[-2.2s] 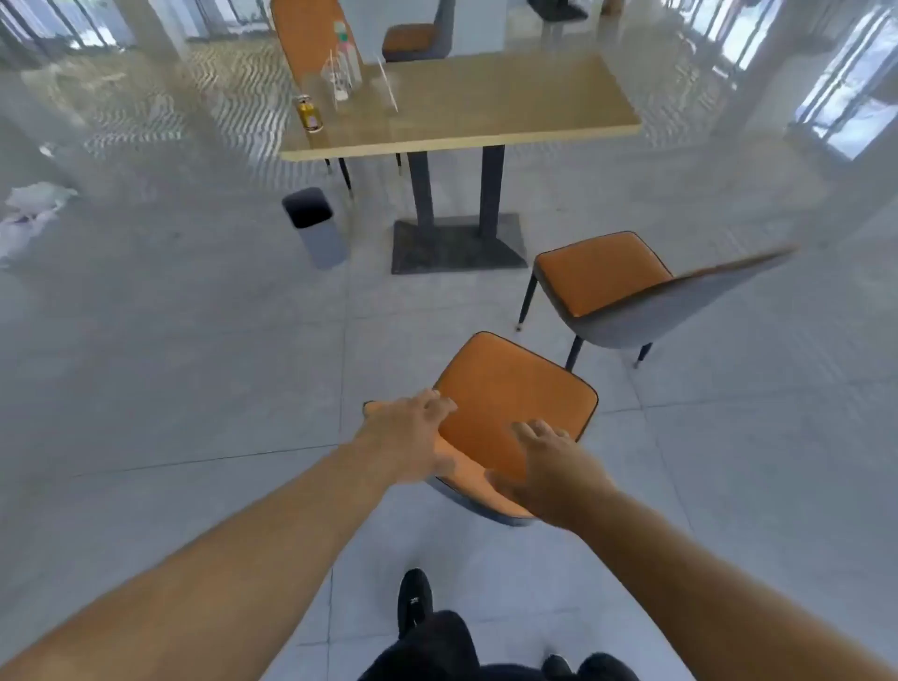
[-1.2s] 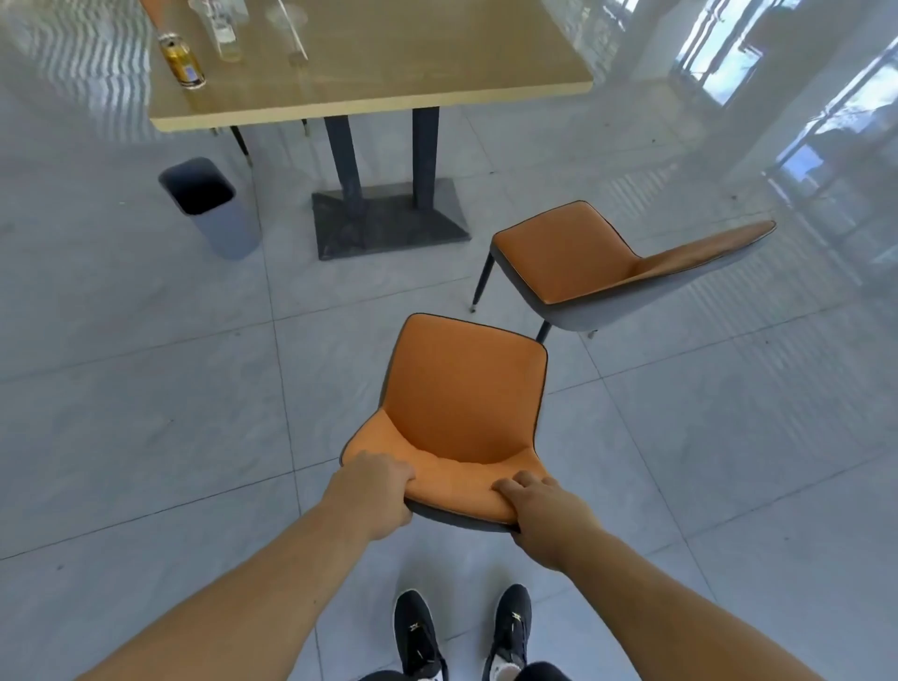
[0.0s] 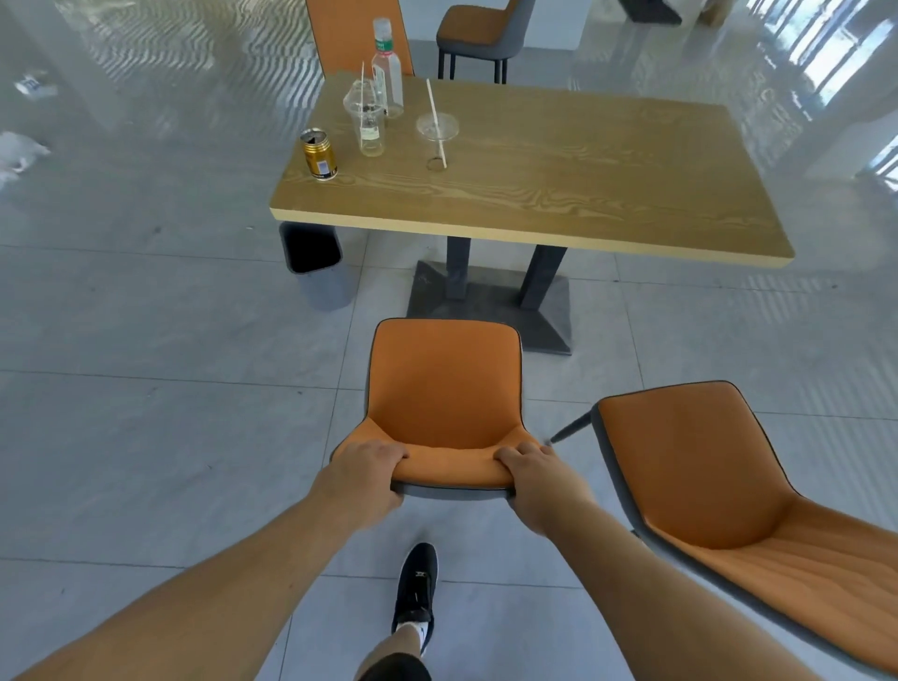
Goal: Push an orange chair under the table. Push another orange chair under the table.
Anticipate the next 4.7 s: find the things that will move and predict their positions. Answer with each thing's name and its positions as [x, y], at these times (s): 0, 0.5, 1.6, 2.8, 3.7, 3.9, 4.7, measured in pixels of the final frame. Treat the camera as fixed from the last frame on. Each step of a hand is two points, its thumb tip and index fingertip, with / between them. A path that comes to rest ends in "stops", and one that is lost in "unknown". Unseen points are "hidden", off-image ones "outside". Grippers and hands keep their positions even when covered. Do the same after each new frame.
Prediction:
orange chair: [443, 404] [435, 320] [435, 333] [435, 333] [435, 333] [435, 333] [442, 323]
orange chair: [730, 498] [730, 498] [730, 498] [719, 474] [633, 348] [639, 348] hidden
left hand: [401, 486]/[408, 450] [392, 351]/[400, 326] [743, 489]/[716, 434] [849, 616]/[854, 575] [651, 385]/[664, 361] [657, 391]/[667, 366] [472, 370]/[469, 348]
right hand: [508, 482]/[496, 455] [484, 359]/[477, 344] [795, 489]/[803, 450] outside [744, 392]/[729, 373] [758, 399]/[738, 377] unknown

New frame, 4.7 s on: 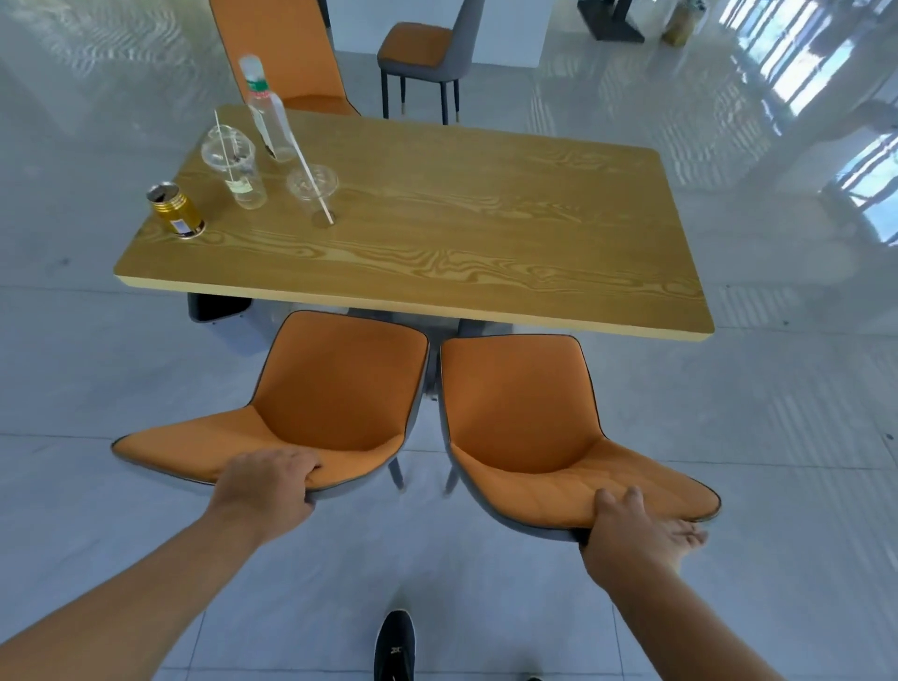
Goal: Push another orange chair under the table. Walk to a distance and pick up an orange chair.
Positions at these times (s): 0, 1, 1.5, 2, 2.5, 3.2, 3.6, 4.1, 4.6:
orange chair: [316, 410] [321, 421] [323, 418] [347, 358] stops
orange chair: hidden [521, 443] [523, 443] [546, 462] stops
left hand: [304, 504]/[309, 469] [337, 529]/[335, 519] [390, 497]/[367, 480] [757, 346]/[682, 282] unknown

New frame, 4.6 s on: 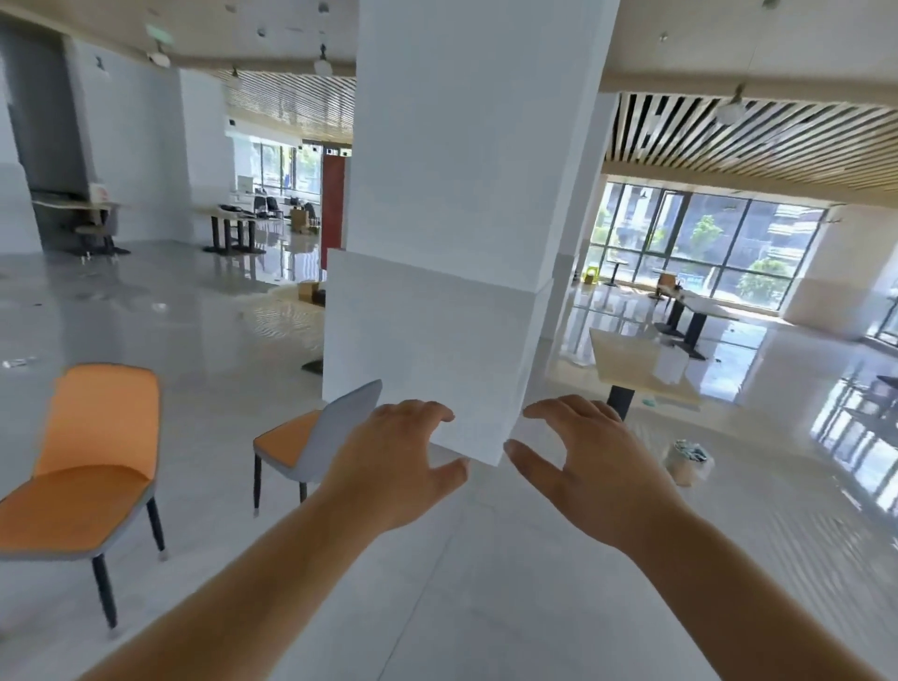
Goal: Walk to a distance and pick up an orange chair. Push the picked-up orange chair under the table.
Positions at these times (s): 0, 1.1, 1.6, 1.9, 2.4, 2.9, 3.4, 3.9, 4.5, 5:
orange chair: [316, 438] [316, 438] [316, 438] [316, 438] [319, 442] [291, 505] [265, 607] [190, 657] outside outside
left hand: [469, 455]/[452, 407] [416, 339]/[402, 334] [366, 346]/[350, 346] [365, 382]/[351, 384] [350, 404]/[348, 405] [354, 442]/[352, 445] [348, 488]/[340, 495] [281, 502]/[265, 513] [199, 564]/[175, 576] [209, 551]/[188, 569]
right hand: [513, 442]/[521, 412] [425, 320]/[420, 313] [379, 317]/[374, 318] [368, 367]/[360, 367] [369, 393]/[360, 394] [358, 420]/[347, 424] [324, 469]/[315, 481] [239, 487]/[234, 502] [154, 530]/[152, 553] [177, 512]/[155, 528]

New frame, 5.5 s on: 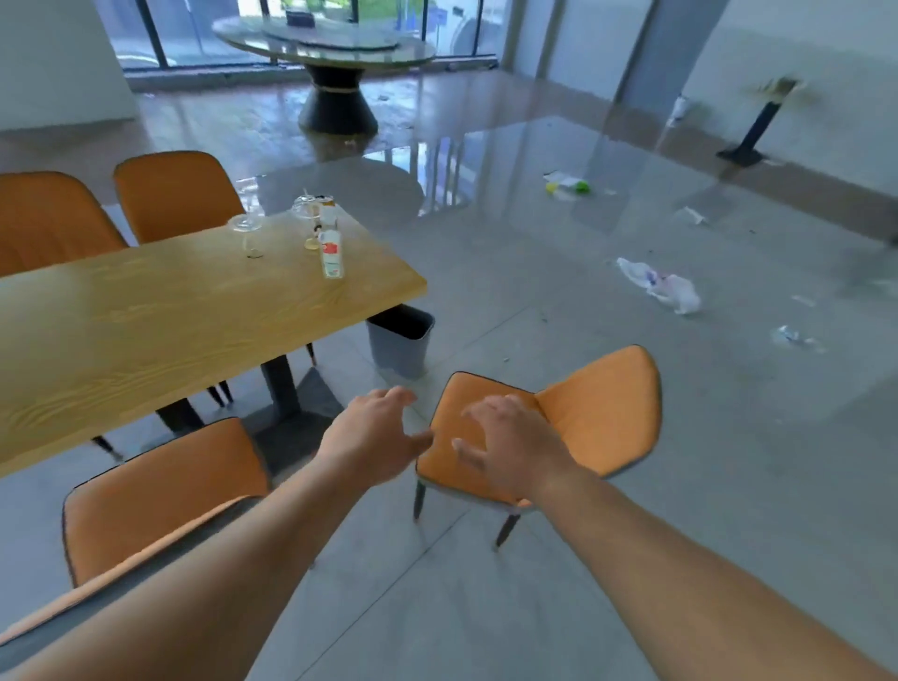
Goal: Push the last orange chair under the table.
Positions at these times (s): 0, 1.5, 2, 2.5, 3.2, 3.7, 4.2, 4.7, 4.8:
orange chair: [161, 513] [161, 513] [161, 513] [161, 513] [161, 513] [161, 513] [157, 535] [160, 520] [163, 514]
orange chair: [547, 428] [527, 430] [503, 433] [427, 431] [361, 396] [364, 402] [368, 397] [364, 400] [360, 403]
left hand: [435, 430]/[413, 391] [669, 390]/[620, 399] [630, 420]/[598, 414] [512, 444]/[496, 434] [405, 404]/[394, 390] [393, 415]/[376, 403] [223, 518]/[209, 517] [223, 505]/[220, 513] [231, 488]/[229, 498]
right hand: [456, 435]/[466, 410] [665, 390]/[631, 370] [628, 401]/[602, 393] [530, 426]/[515, 413] [429, 387]/[422, 373] [415, 401]/[404, 384] [384, 406]/[374, 412] [374, 411]/[369, 419] [356, 422]/[354, 428]

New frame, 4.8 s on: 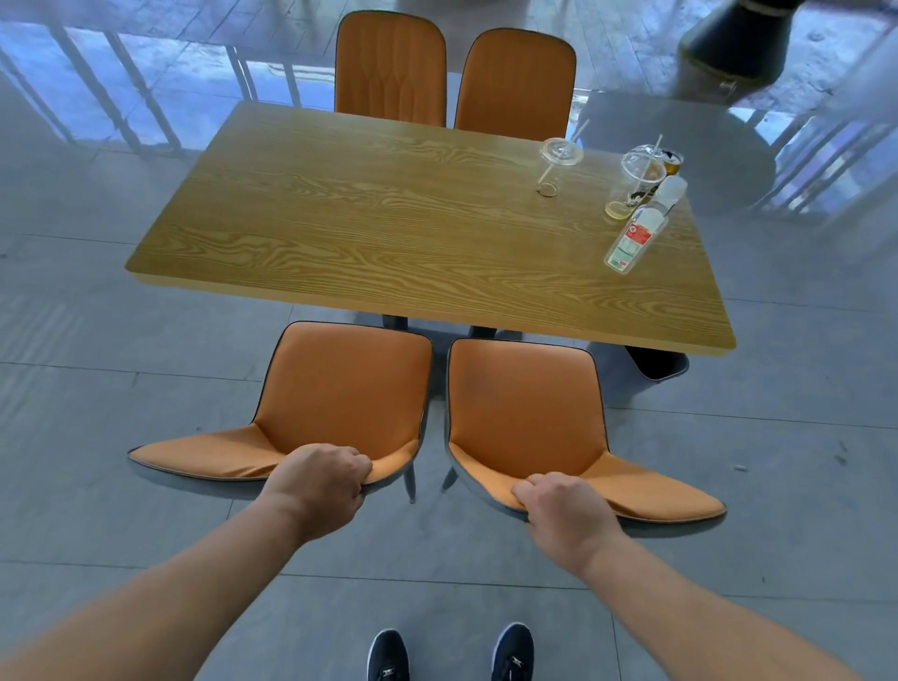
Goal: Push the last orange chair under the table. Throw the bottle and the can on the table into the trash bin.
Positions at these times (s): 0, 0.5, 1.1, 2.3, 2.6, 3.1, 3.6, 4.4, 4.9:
orange chair: [323, 414] [328, 427] [329, 428] [397, 411] stops
orange chair: [547, 433] [530, 436] [533, 436] [625, 418] stops
gold drink can: [668, 166] [668, 166] [668, 166] [668, 166] [668, 166] [668, 166] [668, 166] [668, 166] [688, 154]
left hand: [367, 479]/[359, 487] [379, 518]/[370, 513] [414, 489]/[382, 483] [493, 241]/[430, 170] [642, 186]/[551, 100] outside outside outside outside
right hand: [534, 509]/[525, 512] [506, 522]/[502, 526] [471, 515]/[491, 505] [589, 244]/[609, 202] [713, 180]/[731, 136] outside outside outside outside

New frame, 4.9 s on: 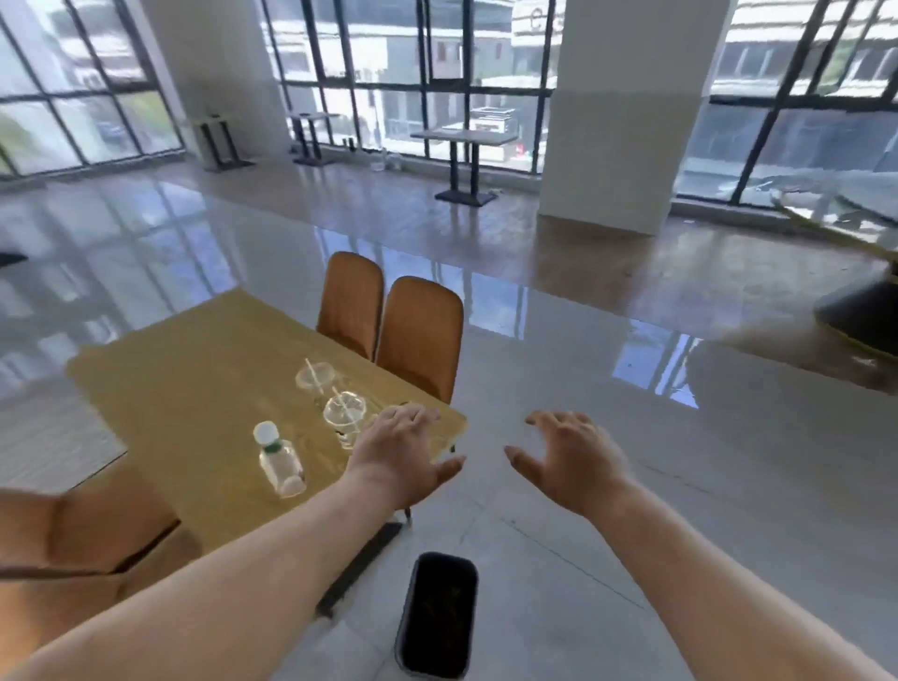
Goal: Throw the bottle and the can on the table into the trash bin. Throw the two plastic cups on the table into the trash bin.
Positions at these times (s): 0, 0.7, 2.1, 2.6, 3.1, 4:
clear plastic bottle with white cap: [279, 461] [279, 461] [425, 625] [441, 631] stops
gold drink can: [402, 415] [394, 406] [452, 509] [438, 468] stops
clear labeled plastic cup with straw: [347, 418] [347, 418] [347, 418] [347, 418] [346, 412] [372, 488]
clear plain plastic cup with straw: [317, 383] [317, 383] [317, 383] [317, 383] [318, 381] [403, 457]
left hand: [464, 449]/[432, 408] [299, 431]/[241, 425] [457, 565]/[411, 569] [397, 465]/[350, 470] [368, 389]/[315, 395] [404, 471]/[356, 474]
right hand: [507, 445]/[529, 418] [378, 408]/[385, 383] [457, 530]/[434, 502] [407, 430]/[392, 406] [331, 378]/[311, 346] [418, 465]/[391, 435]

